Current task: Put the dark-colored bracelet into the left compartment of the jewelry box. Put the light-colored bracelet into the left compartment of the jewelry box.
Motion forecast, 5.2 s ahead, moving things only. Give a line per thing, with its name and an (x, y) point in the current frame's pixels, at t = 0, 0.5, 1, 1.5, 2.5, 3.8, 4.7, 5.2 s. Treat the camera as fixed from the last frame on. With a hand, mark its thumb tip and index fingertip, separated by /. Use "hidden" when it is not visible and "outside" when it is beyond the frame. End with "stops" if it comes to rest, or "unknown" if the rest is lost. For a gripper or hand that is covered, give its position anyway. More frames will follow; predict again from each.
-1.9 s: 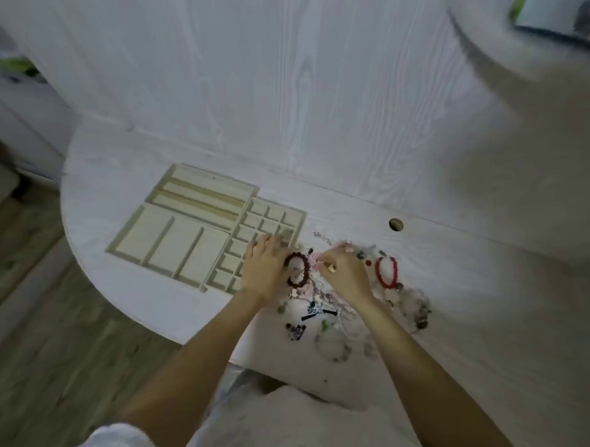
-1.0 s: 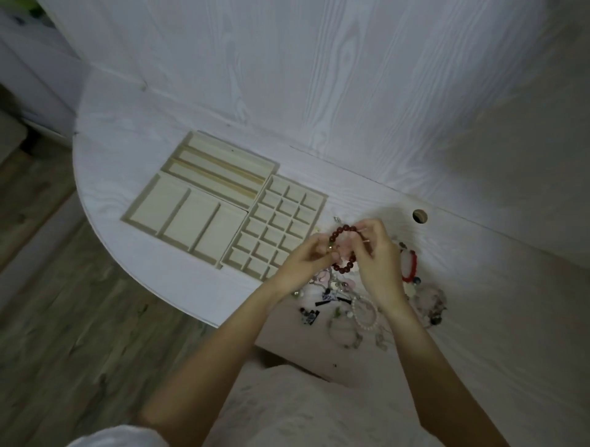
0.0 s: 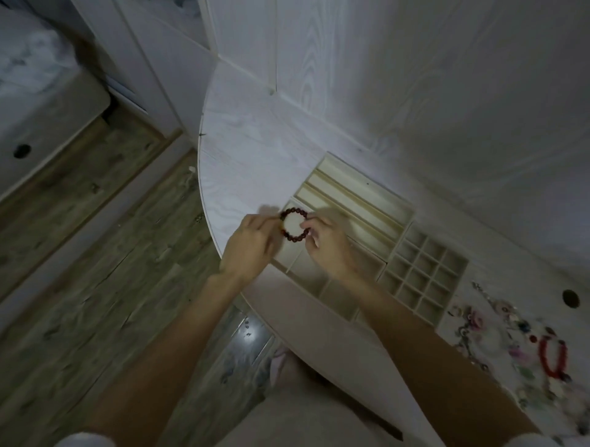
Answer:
pale translucent bead bracelet: (490, 340) (490, 340) (490, 340) (490, 340) (556, 354) (328, 247) stops
left hand: (268, 235)/(278, 220) (278, 237)/(278, 229) (295, 235)/(294, 233) (496, 358)/(498, 342) (534, 351)/(536, 342) (314, 255)/(315, 251) (315, 261)/(317, 256) (384, 294)/(384, 286)
right hand: (309, 236)/(302, 226) (302, 237)/(307, 236) (318, 236)/(311, 235) (525, 376)/(520, 363) outside (341, 258)/(335, 255) (339, 258)/(338, 253) (423, 299)/(412, 290)

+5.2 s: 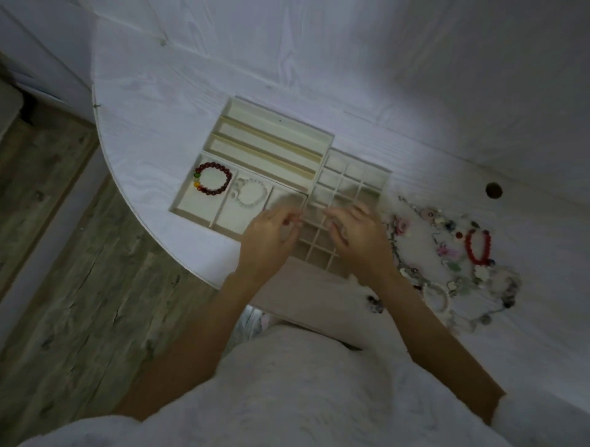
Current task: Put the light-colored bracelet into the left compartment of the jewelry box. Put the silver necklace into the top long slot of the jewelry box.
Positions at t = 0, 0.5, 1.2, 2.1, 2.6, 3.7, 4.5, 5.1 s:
silver necklace: (416, 209) (416, 209) (414, 212) (461, 216) (470, 233) (265, 146) (281, 131) (280, 128)
left hand: (296, 222)/(298, 216) (411, 261)/(414, 246) (408, 204)/(407, 197) (449, 199)/(449, 197) (414, 248)/(416, 248) (218, 145)/(214, 141) (236, 122)/(237, 114) (238, 109)/(238, 109)
right hand: (332, 218)/(326, 213) (471, 249)/(465, 244) (428, 246)/(432, 238) (475, 203)/(473, 207) (508, 213)/(501, 215) (319, 149)/(317, 149) (331, 159)/(330, 154) (329, 154)/(330, 152)

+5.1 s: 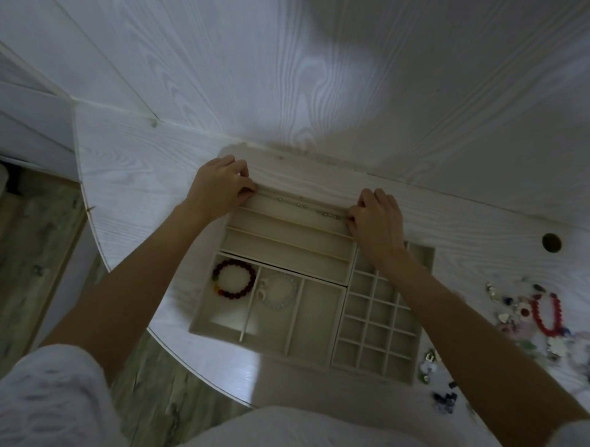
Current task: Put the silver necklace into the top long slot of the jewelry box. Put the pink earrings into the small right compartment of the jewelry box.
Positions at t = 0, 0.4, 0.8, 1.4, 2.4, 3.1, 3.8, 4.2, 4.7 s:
thin silver chain necklace: hidden hidden hidden (486, 367) (499, 355) (546, 368) outside outside (475, 364)
left hand: (250, 191)/(249, 190) (247, 194)/(249, 191) (305, 215)/(305, 217) (452, 380)/(460, 365) (478, 343)/(463, 331) (503, 362)/(508, 357) (560, 374)/(572, 384) (523, 358)/(527, 353) (410, 370)/(408, 366)
right hand: (359, 226)/(361, 226) (359, 225)/(362, 228) (403, 246)/(400, 237) (508, 375)/(513, 367) (523, 346)/(517, 352) (578, 360)/(573, 360) outside outside (531, 351)/(528, 353)

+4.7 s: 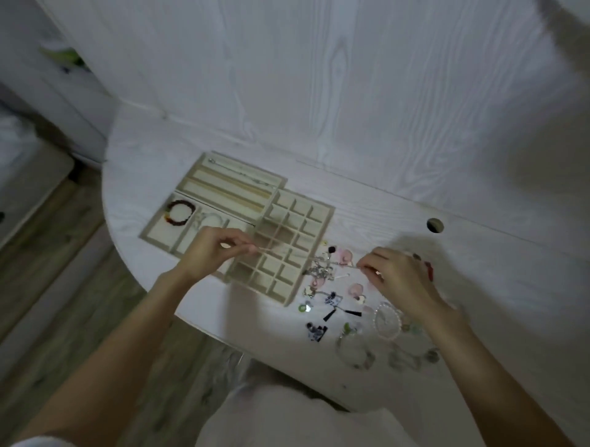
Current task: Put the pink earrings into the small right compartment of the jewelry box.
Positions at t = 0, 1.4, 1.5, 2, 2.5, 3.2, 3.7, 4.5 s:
thin silver chain necklace: (309, 261) (237, 179) stops
pink earring: (357, 292) hidden hidden hidden hidden (356, 291) (327, 283) (241, 269)
left hand: (255, 250)/(257, 249) (201, 172)/(201, 166) (204, 170)/(205, 166) (207, 157)/(207, 159) (297, 239)/(307, 235) (356, 292)/(350, 283) (324, 283)/(327, 277) (235, 269)/(237, 264)
right hand: (365, 269)/(359, 268) (275, 207)/(274, 199) (278, 209)/(275, 199) (276, 196)/(276, 194) (344, 273)/(346, 269) (363, 297)/(366, 288) (328, 283)/(328, 280) (243, 273)/(245, 265)

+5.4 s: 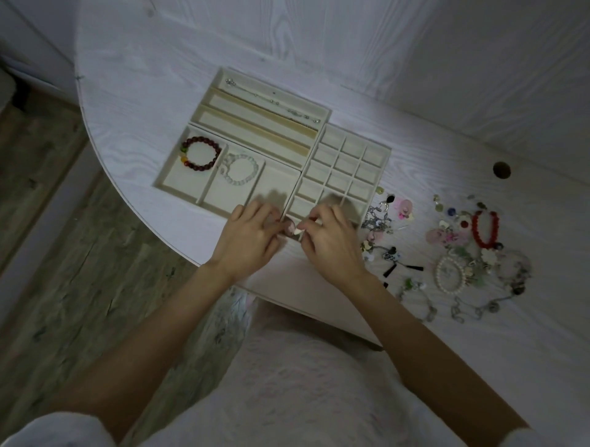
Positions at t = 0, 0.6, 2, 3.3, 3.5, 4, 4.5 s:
pink earring: (405, 207) (405, 207) (411, 209) (298, 226) (299, 226) (293, 224) (294, 228)
left hand: (277, 233)/(285, 226) (276, 236)/(286, 230) (402, 212)/(404, 203) (284, 219)/(281, 221) (290, 228)/(287, 225) (287, 220)/(279, 223) (269, 238)/(282, 222)
right hand: (307, 230)/(306, 227) (298, 228)/(297, 226) (416, 213)/(421, 212) (300, 216)/(297, 218) (303, 215)/(300, 219) (292, 226)/(296, 221) (305, 225)/(304, 221)

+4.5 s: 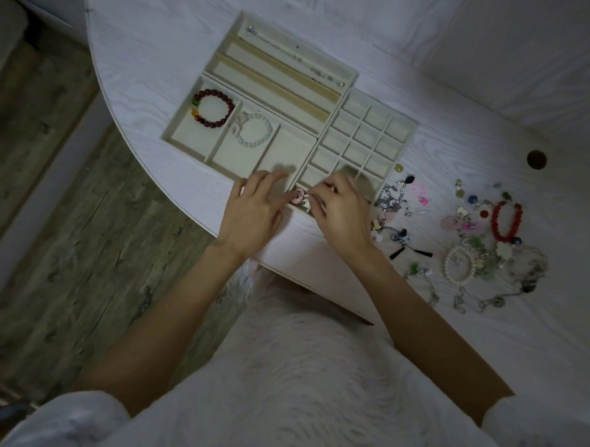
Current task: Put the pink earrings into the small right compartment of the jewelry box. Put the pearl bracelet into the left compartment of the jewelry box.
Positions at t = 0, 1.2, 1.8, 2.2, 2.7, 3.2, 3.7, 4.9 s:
white pearl bracelet: (459, 264) (459, 264) (459, 264) (460, 263) (468, 222) (241, 160) (234, 159) (232, 159)
left hand: (276, 206)/(291, 191) (284, 205)/(291, 194) (442, 240)/(437, 232) (461, 255)/(457, 236) (454, 226)/(458, 230) (225, 163)/(225, 148) (215, 175)/(226, 162) (341, 205)/(345, 193)
right hand: (315, 196)/(315, 192) (306, 190)/(309, 185) (467, 260)/(462, 253) (471, 263)/(481, 264) (490, 222)/(487, 219) (256, 152)/(255, 148) (254, 156)/(244, 148) (399, 212)/(392, 213)

